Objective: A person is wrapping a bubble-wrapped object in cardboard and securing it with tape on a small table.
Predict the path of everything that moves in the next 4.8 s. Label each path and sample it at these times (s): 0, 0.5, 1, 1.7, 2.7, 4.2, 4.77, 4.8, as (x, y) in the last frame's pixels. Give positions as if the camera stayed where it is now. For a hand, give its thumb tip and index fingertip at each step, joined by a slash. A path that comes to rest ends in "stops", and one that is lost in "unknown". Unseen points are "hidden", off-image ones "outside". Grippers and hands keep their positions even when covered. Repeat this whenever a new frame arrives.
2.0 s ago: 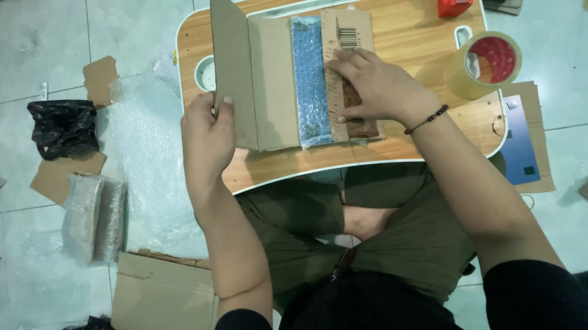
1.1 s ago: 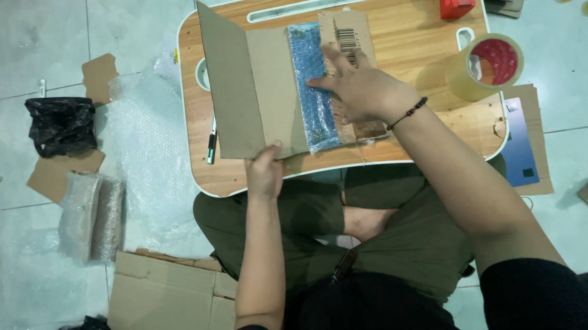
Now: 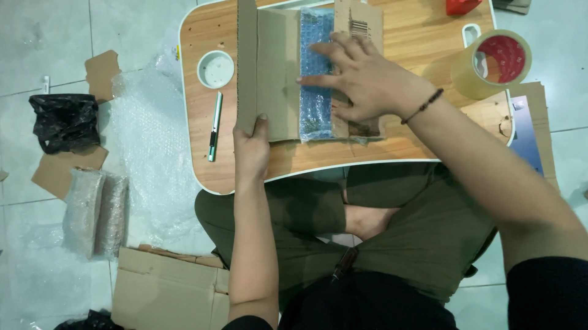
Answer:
printed brown cardboard sheet: (306, 73) (308, 74) (319, 71) (303, 75) (300, 73) (313, 73) stops
left hand: (261, 119)/(260, 109) (261, 115)/(252, 110) (299, 134)/(253, 127) (330, 138)/(323, 103) (328, 141)/(316, 96) (247, 100)/(249, 84) (260, 127)/(261, 126) (257, 124)/(261, 132)
right hand: (335, 105)/(304, 80) (340, 115)/(303, 82) (340, 108)/(330, 39) (349, 83)/(351, 43) (345, 84)/(347, 45) (334, 85)/(345, 46) (334, 89)/(344, 50) (333, 90)/(343, 51)

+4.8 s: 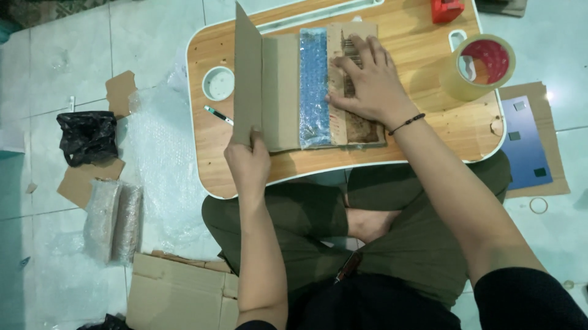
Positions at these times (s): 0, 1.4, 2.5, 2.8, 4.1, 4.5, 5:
printed brown cardboard sheet: (308, 87) (351, 74) (360, 82) (365, 85) (345, 89) (344, 89) (351, 92)
left hand: (253, 132)/(258, 139) (343, 134)/(327, 88) (368, 156)/(359, 103) (376, 159)/(362, 104) (337, 108)/(296, 66) (337, 108)/(306, 71) (340, 106)/(317, 77)
right hand: (327, 98)/(336, 61) (356, 79)/(354, 56) (398, 50)/(395, 36) (396, 59)/(394, 50) (380, 73)/(384, 50) (383, 69)/(382, 58) (383, 89)/(386, 64)

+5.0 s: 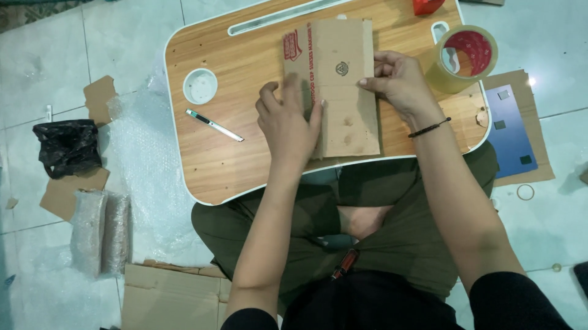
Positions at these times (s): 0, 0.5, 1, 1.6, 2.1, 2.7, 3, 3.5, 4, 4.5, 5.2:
printed brown cardboard sheet: (331, 89) (331, 78) (313, 91) (310, 93) (321, 63) (338, 78) (330, 81) (283, 83) (298, 83) (286, 83) (283, 83)
left hand: (320, 103)/(294, 75) (308, 115)/(295, 76) (273, 124)/(289, 111) (284, 127)/(285, 114) (330, 128)/(296, 75) (352, 153)/(319, 104) (302, 134)/(287, 106) (237, 136)/(260, 137) (307, 122)/(285, 98) (332, 131)/(316, 101) (299, 138)/(302, 100)
right hand: (363, 83)/(365, 58) (357, 71)/(364, 54) (311, 134)/(308, 136) (323, 130)/(316, 125) (354, 95)/(359, 95) (371, 84)/(370, 79) (388, 70)/(358, 72) (373, 115)/(366, 76) (409, 117)/(404, 84) (339, 137)/(351, 90) (343, 102)/(340, 69)

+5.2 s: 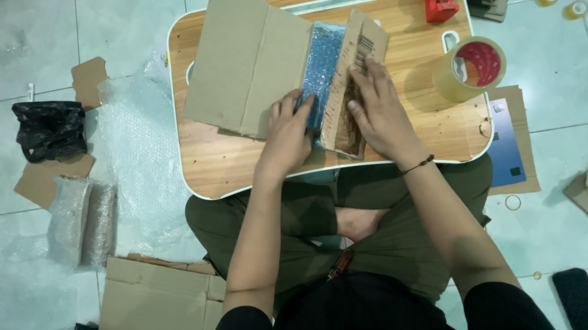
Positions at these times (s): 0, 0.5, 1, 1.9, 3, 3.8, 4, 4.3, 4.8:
printed brown cardboard sheet: (292, 78) (292, 77) (290, 77) (291, 77) (296, 78) (331, 81) (337, 81) (339, 83) (325, 82)
blue bubble-wrapped item: (322, 81) (321, 87) (312, 85) (313, 86) (316, 88) (318, 88) (316, 139) (321, 90) (319, 91)
left hand: (303, 135)/(310, 97) (297, 87)/(306, 55) (289, 95)/(291, 67) (282, 119)/(288, 132) (298, 126)/(287, 118) (300, 126)/(304, 116) (306, 133)/(307, 87) (302, 133)/(303, 87) (273, 119)/(270, 85)
right hand: (352, 102)/(352, 69) (358, 87)/(363, 51) (334, 91)/(342, 54) (334, 92)/(343, 54) (327, 95)/(318, 63) (323, 96)/(316, 63) (323, 96)/(327, 71) (322, 97)/(317, 64) (325, 96)/(316, 64)

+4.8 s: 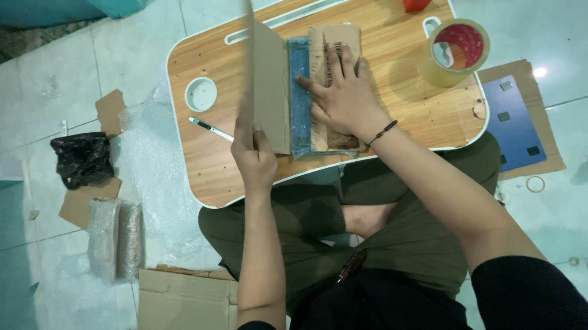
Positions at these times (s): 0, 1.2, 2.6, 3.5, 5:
left hand: (258, 130)/(248, 99) (293, 157)/(270, 112) (275, 127)/(232, 112) (286, 108)/(240, 85) (278, 105)/(254, 74)
right hand: (310, 101)/(298, 72) (309, 102)/(316, 59) (308, 101)/(295, 68) (302, 101)/(297, 66) (299, 97)/(290, 71)

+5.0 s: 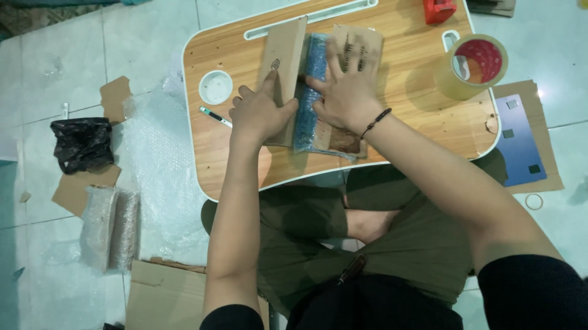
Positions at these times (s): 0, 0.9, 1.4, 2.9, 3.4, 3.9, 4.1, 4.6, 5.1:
printed brown cardboard sheet: (318, 88) (313, 89) (315, 89) (346, 90) (341, 90) stops
blue bubble-wrapped item: (311, 93) (311, 96) (312, 97) (330, 43) (350, 156) (371, 157) stops
left hand: (294, 103)/(271, 71) (299, 109)/(274, 72) (294, 109)/(265, 71) (321, 83)/(306, 61) (339, 108)/(318, 71) (368, 120)/(344, 74) (373, 127)/(352, 77) (380, 135)/(354, 83) (376, 136)/(353, 83)
right hand: (314, 98)/(307, 72) (307, 98)/(309, 78) (307, 102)/(312, 79) (317, 85)/(314, 65) (318, 74)/(318, 60) (345, 69)/(344, 65) (365, 77)/(377, 37) (370, 72)/(364, 51) (367, 81)/(374, 50)

